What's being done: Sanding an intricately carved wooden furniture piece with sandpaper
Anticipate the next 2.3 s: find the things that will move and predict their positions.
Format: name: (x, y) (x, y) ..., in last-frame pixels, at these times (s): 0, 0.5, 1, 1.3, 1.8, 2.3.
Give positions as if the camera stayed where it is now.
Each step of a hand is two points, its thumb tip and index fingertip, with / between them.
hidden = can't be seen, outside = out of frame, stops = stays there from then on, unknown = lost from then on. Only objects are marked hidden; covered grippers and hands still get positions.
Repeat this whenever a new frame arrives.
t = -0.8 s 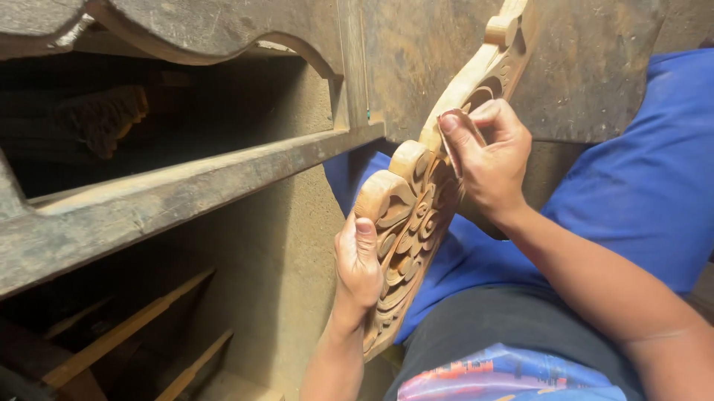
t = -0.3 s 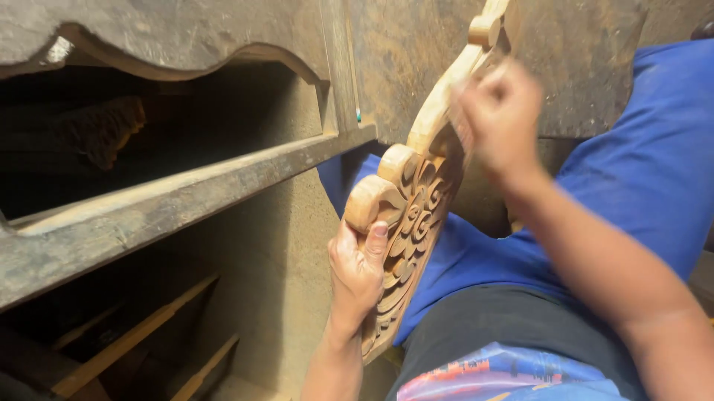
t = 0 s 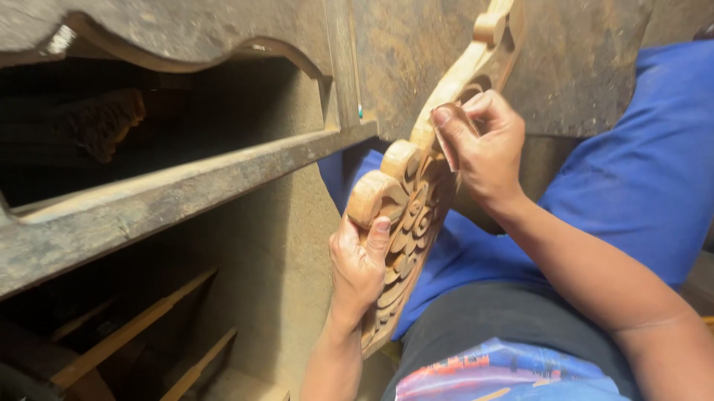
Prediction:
carved wooden panel: (431, 167) (422, 177) (419, 175) (420, 180) (425, 189) (423, 196)
folded sandpaper: (448, 136) (461, 108) (430, 187) (433, 196) (442, 179) (443, 201)
left hand: (385, 223)/(377, 201) (374, 216)/(367, 193) (375, 222)/(368, 200) (385, 227)/(375, 212) (395, 234)/(385, 227) (380, 228)/(376, 217)
right hand: (454, 92)/(479, 113) (460, 83)/(484, 108) (433, 161)/(451, 166) (431, 171)/(441, 174) (438, 163)/(461, 137) (431, 190)/(437, 179)

